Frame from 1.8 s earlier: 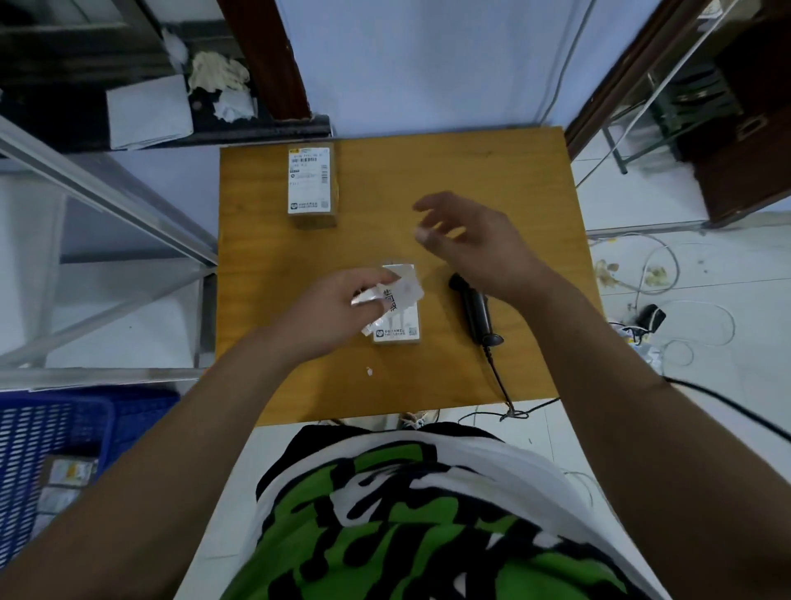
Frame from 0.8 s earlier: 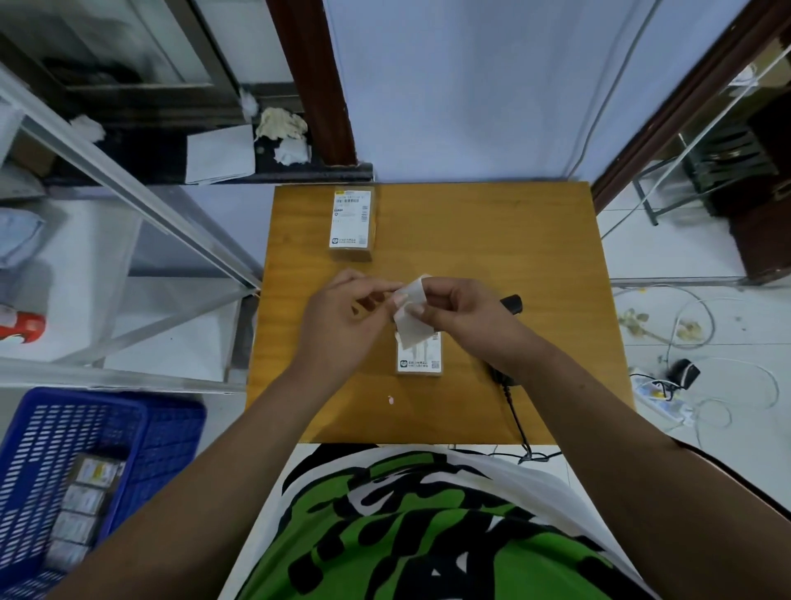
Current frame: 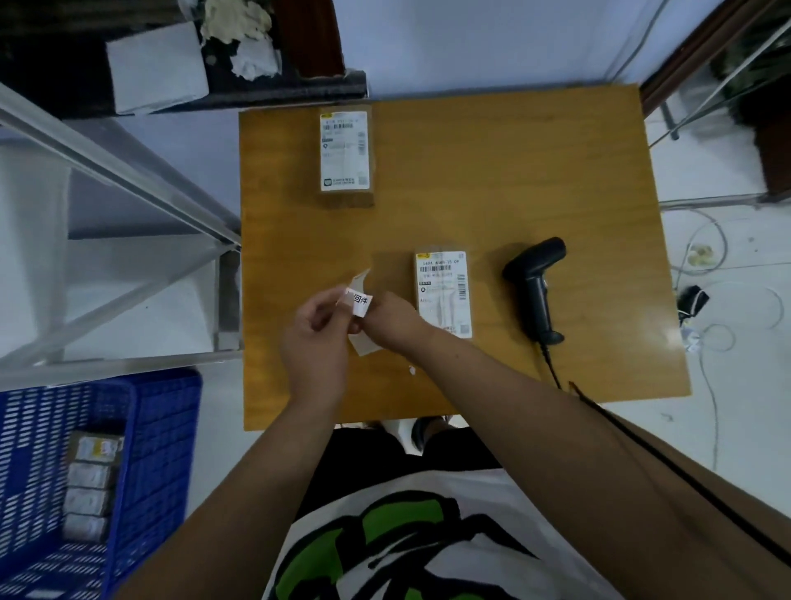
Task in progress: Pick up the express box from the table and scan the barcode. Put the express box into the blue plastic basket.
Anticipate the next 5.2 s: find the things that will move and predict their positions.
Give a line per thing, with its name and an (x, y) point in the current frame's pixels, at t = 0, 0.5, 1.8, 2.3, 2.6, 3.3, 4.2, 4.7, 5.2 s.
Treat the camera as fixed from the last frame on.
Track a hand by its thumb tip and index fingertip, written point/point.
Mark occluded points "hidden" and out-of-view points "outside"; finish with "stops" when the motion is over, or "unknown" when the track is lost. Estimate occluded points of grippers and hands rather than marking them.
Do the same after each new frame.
small cardboard express box with white label: (442, 294) (442, 294) (442, 295) (196, 394) outside outside outside outside (110, 530)
small white sticker with black characters: (358, 302) (439, 311) (442, 301) (203, 409) outside outside outside outside (116, 529)
left hand: (347, 294)/(341, 285) (430, 301)/(430, 299) (418, 302)/(415, 298) (181, 469)/(152, 433) outside outside outside outside (117, 534)/(117, 540)
right hand: (351, 310)/(352, 326) (448, 306)/(447, 316) (450, 309)/(469, 267) (246, 423)/(216, 337) outside outside outside outside (114, 523)/(115, 513)

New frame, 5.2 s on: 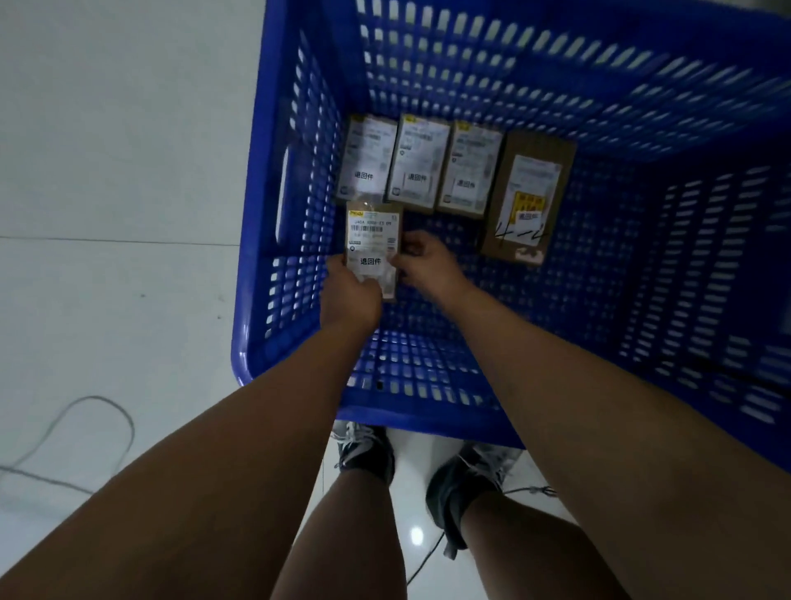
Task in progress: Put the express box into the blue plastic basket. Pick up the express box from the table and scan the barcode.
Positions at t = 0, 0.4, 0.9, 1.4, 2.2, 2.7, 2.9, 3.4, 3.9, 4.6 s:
small cardboard express box with white label: (372, 250) (358, 241) (352, 238) (343, 215) hidden hidden hidden hidden hidden hidden
small white sticker with black characters: (371, 261) (360, 260) (348, 258) hidden hidden hidden hidden hidden hidden hidden
left hand: (368, 281)/(350, 262) (372, 265)/(325, 261) (367, 265)/(338, 266) (408, 222)/(400, 180) unknown
right hand: (384, 257)/(394, 243) (363, 261)/(379, 248) (363, 262)/(366, 254) (417, 222)/(419, 188) unknown

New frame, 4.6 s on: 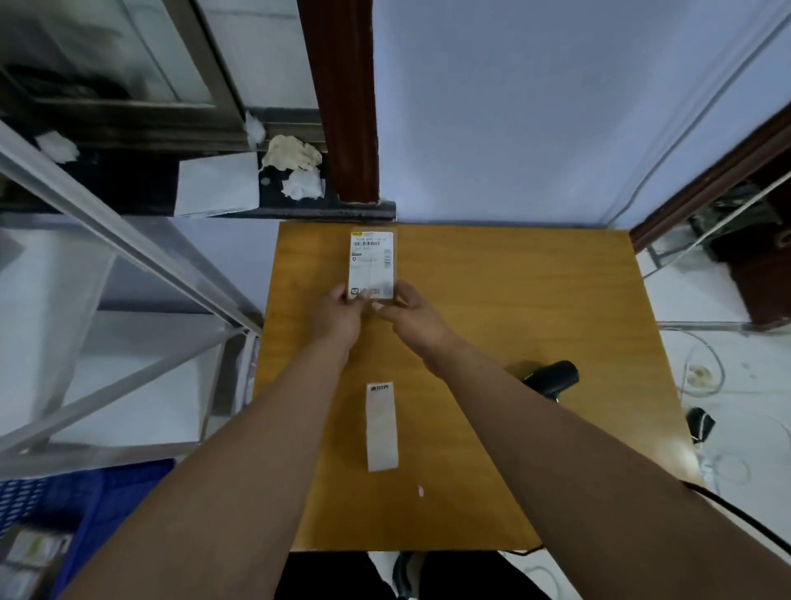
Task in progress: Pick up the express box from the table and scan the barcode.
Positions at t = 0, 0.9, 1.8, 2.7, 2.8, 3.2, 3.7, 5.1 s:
taller cardboard express box with white label: (372, 265) (468, 415) stops
black handheld barcode scanner: (548, 384) (543, 395) (532, 408) (540, 395) (538, 396) (552, 409) stops
white sticker backing strip: (382, 427) (382, 427) (382, 427) (383, 427) (392, 423) (460, 415) (445, 420) (386, 440)
small white sticker with black characters: (381, 387) (381, 387) (381, 387) (383, 393) (392, 392) (464, 378) (448, 387) (450, 418)
left hand: (365, 289)/(360, 285) (485, 438)/(432, 398) (487, 435)/(456, 415) (383, 411)/(354, 400) (390, 412)/(365, 392) (459, 423)/(442, 397) (444, 432)/(447, 387) (449, 422)/(441, 406)
right hand: (376, 306)/(381, 285) (522, 425)/(564, 399) (516, 396)/(513, 417) (524, 420)/(548, 405) (523, 417)/(550, 401) (519, 395)/(490, 411) (466, 419)/(453, 415) (466, 416)/(457, 435)

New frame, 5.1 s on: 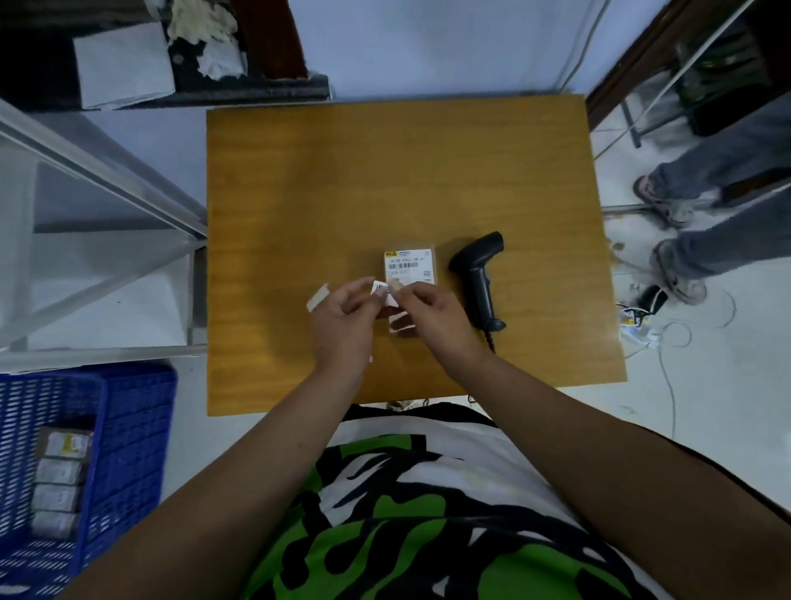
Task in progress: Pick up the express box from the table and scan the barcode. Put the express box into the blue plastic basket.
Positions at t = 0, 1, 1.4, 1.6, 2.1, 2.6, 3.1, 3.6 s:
taller cardboard express box with white label: (410, 285) (409, 289) (379, 277) (256, 311) outside outside outside outside
small white sticker with black characters: (383, 291) (407, 295) (376, 285) (253, 330) outside outside outside outside
left hand: (380, 292)/(374, 280) (392, 289)/(388, 291) (360, 316)/(345, 292) (242, 373)/(218, 340) outside outside outside outside
right hand: (393, 285)/(389, 304) (424, 303)/(444, 284) (385, 307)/(412, 271) (280, 351)/(287, 294) outside outside outside outside

